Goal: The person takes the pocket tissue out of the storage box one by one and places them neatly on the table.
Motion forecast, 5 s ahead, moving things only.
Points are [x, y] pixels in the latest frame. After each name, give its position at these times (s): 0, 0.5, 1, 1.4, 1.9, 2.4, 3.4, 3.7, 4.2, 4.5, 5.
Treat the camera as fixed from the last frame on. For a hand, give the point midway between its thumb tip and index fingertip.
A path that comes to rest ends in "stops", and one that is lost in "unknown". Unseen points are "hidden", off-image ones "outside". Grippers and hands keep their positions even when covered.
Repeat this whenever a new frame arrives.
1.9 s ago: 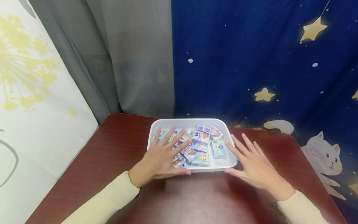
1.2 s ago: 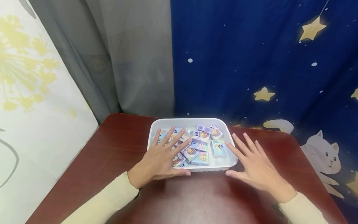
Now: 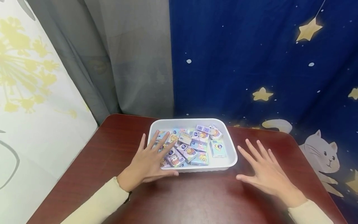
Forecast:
white plastic storage box: [192, 144] [192, 144] [192, 144] [192, 144] [192, 145] [192, 145] [192, 169] [192, 169] [192, 176] stops
left hand: [173, 157] [160, 148] [147, 132] [147, 136] [150, 140] [149, 139] [145, 157] [145, 157] [144, 161] [144, 158] [148, 149]

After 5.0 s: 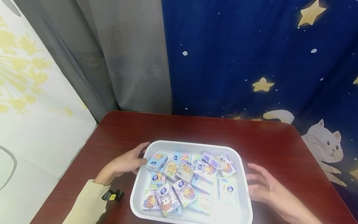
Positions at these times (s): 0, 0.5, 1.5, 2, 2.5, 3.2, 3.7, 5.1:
purple pocket tissue pack: [211, 160] [211, 160] [209, 159] [213, 154] [219, 151] [230, 137] [242, 132] [241, 138]
right hand: [245, 178] [236, 153] [207, 161] [210, 158] [217, 146] [229, 134] [243, 128] [242, 135]

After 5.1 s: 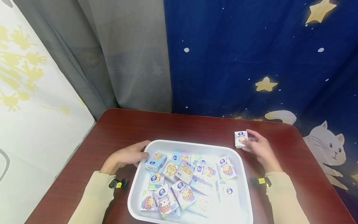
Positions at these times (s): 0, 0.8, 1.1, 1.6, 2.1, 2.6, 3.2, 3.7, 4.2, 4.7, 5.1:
right hand: [243, 136] [244, 138] [244, 138] [245, 139] [247, 137] [238, 136] [215, 150] [202, 168] [198, 175] [198, 174] [201, 171]

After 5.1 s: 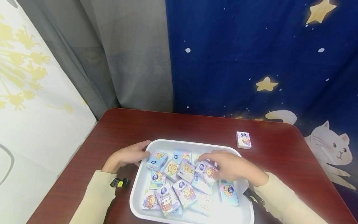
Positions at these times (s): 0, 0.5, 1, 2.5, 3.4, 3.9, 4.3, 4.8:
purple pocket tissue pack: [207, 171] [211, 164] [218, 153] [252, 135] [258, 140] stops
right hand: [202, 170] [208, 159] [214, 148] [251, 131] [261, 137] [259, 138] stops

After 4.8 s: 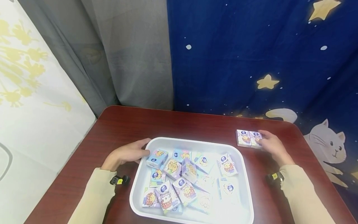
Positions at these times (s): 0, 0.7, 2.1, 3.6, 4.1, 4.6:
right hand: [258, 137] [255, 132] [192, 158] [182, 172] [181, 174] [184, 169]

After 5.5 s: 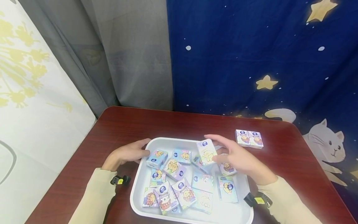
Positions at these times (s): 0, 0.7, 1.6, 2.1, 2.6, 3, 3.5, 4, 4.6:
purple tissue pack with yellow cartoon: [207, 152] [231, 137] [256, 131] [269, 133] [272, 138] [270, 141] stops
right hand: [205, 148] [230, 134] [258, 130] [271, 135] [275, 138] [276, 141] [276, 142] [273, 142] [276, 140]

